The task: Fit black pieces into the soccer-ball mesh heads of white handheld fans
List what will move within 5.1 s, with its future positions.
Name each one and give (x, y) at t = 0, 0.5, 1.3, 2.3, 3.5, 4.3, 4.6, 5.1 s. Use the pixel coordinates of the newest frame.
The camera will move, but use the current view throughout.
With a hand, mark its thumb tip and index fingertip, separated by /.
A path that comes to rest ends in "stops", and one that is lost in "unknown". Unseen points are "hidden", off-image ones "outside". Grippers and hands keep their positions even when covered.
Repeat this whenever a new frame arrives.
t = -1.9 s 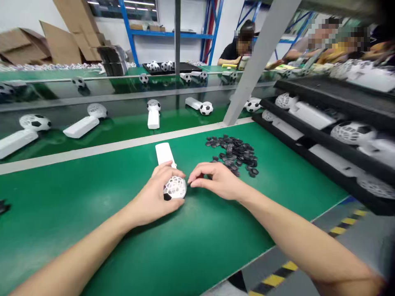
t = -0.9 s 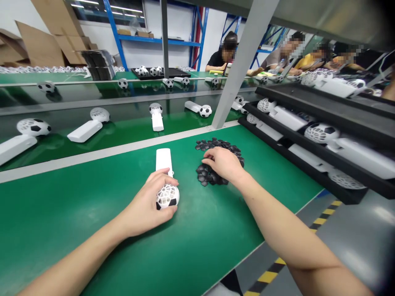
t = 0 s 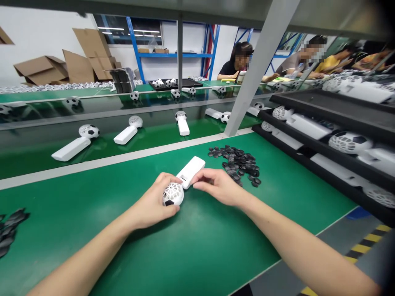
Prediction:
white soccer-ball handheld fan: (183, 182) (186, 181) (212, 126) stops
white soccer-ball handheld fan: (128, 131) (128, 131) (151, 120) (173, 193) (188, 183) (185, 186) (178, 180) (174, 179)
small black plastic piece: (192, 186) (183, 199) hidden hidden hidden hidden hidden hidden
small black plastic piece: hidden hidden hidden hidden (193, 191) (193, 190) (183, 187) hidden
small black plastic piece: hidden hidden hidden hidden hidden hidden (215, 162) (198, 181)
left hand: (174, 206)/(183, 185) (183, 200)/(185, 189) (153, 120)/(149, 119) (160, 210)/(158, 182) (197, 194)/(191, 168) (188, 191)/(189, 169) (175, 183)/(191, 168) (197, 183)/(196, 184)
right hand: (195, 184)/(193, 185) (184, 198)/(186, 198) (222, 165)/(219, 167) (230, 169)/(227, 167) (195, 191)/(199, 191) (220, 165)/(222, 163) (217, 163)/(217, 167) (199, 184)/(199, 185)

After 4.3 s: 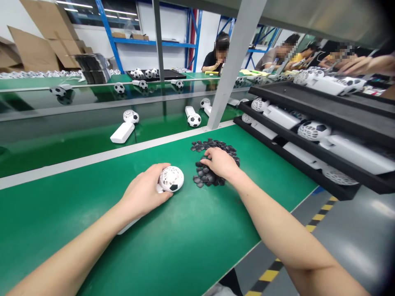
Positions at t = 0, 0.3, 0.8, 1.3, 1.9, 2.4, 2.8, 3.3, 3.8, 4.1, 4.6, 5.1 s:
white soccer-ball handheld fan: (162, 186) (154, 180) (144, 181) (150, 181) (148, 180) (156, 177) (162, 172) (163, 172) (162, 173) stops
small black plastic piece: (174, 187) (163, 186) hidden hidden hidden hidden hidden hidden hidden hidden hidden hidden
small black plastic piece: hidden (197, 157) (178, 179) (177, 185) (176, 183) (175, 188) hidden hidden hidden hidden hidden hidden
small black plastic piece: hidden hidden hidden hidden hidden hidden (193, 164) (184, 174) (186, 177) (185, 172) (183, 182) (180, 181)
left hand: (169, 190)/(170, 166) (154, 183)/(171, 165) (176, 181)/(176, 181) (178, 192)/(169, 168) (178, 186)/(171, 169) (175, 195)/(170, 168) (176, 197)/(177, 171) (174, 199)/(179, 171) (172, 198)/(179, 172) (167, 196)/(177, 173) (166, 196)/(177, 173) (179, 193)/(177, 174)
right hand: (202, 160)/(205, 157) (198, 158)/(199, 162) (179, 181)/(179, 182) (180, 183)/(177, 184) (176, 181)/(180, 179) (197, 160)/(198, 160) (194, 167)/(190, 168) (187, 175)/(184, 175) (188, 178)/(186, 174) (189, 171)/(186, 173) (187, 181)/(182, 178) (182, 182)/(180, 182)

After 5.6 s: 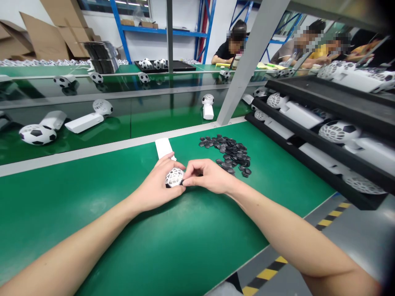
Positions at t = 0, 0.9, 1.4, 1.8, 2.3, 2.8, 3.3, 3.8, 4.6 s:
white soccer-ball handheld fan: (170, 164) (168, 162) (179, 158) (180, 159) (182, 163) (182, 164) (184, 163) (193, 104) (211, 109)
white soccer-ball handheld fan: (90, 117) (90, 117) (90, 117) (90, 117) (90, 117) (90, 117) (90, 117) (90, 117) (167, 127)
small black plastic piece: hidden hidden (204, 175) (201, 175) (194, 173) (190, 172) (181, 180) hidden hidden
left hand: (183, 187)/(186, 172) (179, 191)/(182, 171) (174, 187)/(179, 163) (174, 185)/(181, 164) (171, 188)/(185, 169) (169, 189)/(185, 171) (181, 181)/(184, 170) (186, 131)/(185, 121) (153, 147)/(149, 132)
right hand: (183, 184)/(189, 180) (206, 164)/(205, 168) (205, 176)/(204, 175) (203, 178)/(202, 178) (198, 170)/(194, 172) (195, 172)/(189, 174) (182, 178)/(184, 180) (198, 155)/(201, 154) (194, 169)/(193, 171)

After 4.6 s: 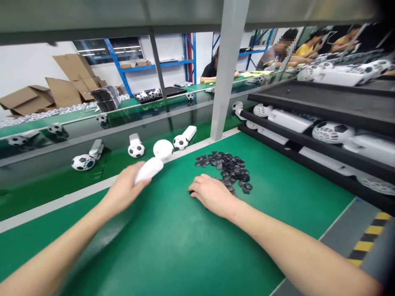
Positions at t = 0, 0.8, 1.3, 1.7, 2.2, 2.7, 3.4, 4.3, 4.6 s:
white soccer-ball handheld fan: (154, 162) (167, 199) (164, 202) (165, 202) (154, 203) (153, 203) (148, 204) (159, 200) (162, 199)
small black plastic piece: (191, 192) (188, 188) (178, 202) (178, 200) (168, 205) (168, 205) hidden hidden hidden
small black plastic piece: hidden hidden hidden hidden hidden (199, 180) (179, 204) (174, 212) hidden
small black plastic piece: hidden hidden hidden hidden hidden hidden hidden (201, 190) (174, 170)
left hand: (148, 178)/(144, 163) (186, 201)/(173, 181) (182, 204)/(175, 179) (181, 204)/(176, 179) (161, 202)/(176, 181) (160, 201)/(177, 181) (184, 209)/(177, 183) (185, 218)/(182, 187) (178, 218)/(185, 192)
right hand: (191, 193)/(192, 195) (190, 188)/(190, 190) (181, 201)/(182, 193) (181, 196)/(180, 181) (199, 184)/(198, 183) (202, 184)/(195, 181) (182, 202)/(177, 197) (204, 190)/(205, 190) (198, 189)/(195, 189)

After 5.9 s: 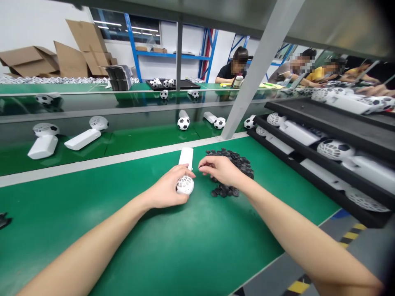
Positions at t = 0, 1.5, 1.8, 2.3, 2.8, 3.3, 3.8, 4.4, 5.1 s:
white soccer-ball handheld fan: (185, 173) (204, 171) (200, 173) (199, 173) (197, 169) (191, 125) stops
white soccer-ball handheld fan: (87, 134) (87, 134) (87, 134) (87, 134) (87, 134) (140, 128) (154, 143) (179, 176) (184, 181)
small black plastic piece: hidden hidden hidden hidden hidden hidden (214, 177) (207, 175) (204, 178)
left hand: (184, 196)/(196, 180) (192, 195)/(196, 177) (185, 192)/(191, 173) (187, 192)/(192, 175) (189, 186)/(192, 173) (165, 119)/(157, 118) (153, 154)/(149, 140) (190, 181)/(191, 161) (190, 189)/(185, 165)
right hand: (201, 169)/(199, 170) (227, 176)/(223, 176) (231, 174)/(225, 174) (195, 185)/(191, 185) (190, 181)/(194, 181) (217, 170)/(218, 172) (214, 180)/(214, 179) (209, 176)/(207, 178) (206, 178)/(203, 179)

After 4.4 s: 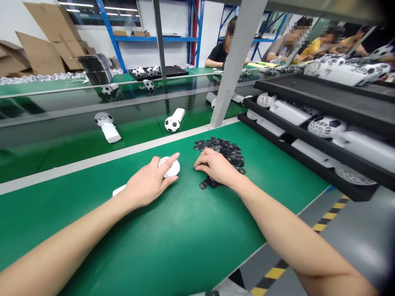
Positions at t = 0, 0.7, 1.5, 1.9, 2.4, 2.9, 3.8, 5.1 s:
white soccer-ball handheld fan: (162, 173) (166, 178) (163, 177) (163, 175) (161, 175) (164, 173) (157, 173) (154, 170)
small black plastic piece: (196, 168) (191, 172) (175, 180) (173, 178) (173, 180) (173, 177) (168, 182) hidden
small black plastic piece: hidden hidden hidden hidden hidden hidden (188, 167) (178, 179)
left hand: (176, 176)/(177, 155) (177, 184)/(171, 159) (179, 182)/(171, 157) (180, 182)/(171, 160) (181, 185)/(172, 163) (180, 181)/(173, 164) (160, 178)/(176, 160) (183, 182)/(177, 164)
right hand: (198, 168)/(195, 170) (193, 171)/(190, 173) (179, 179)/(178, 182) (176, 178)/(178, 178) (177, 180)/(180, 171) (177, 177)/(179, 167) (191, 167)/(184, 169) (177, 183)/(175, 165)

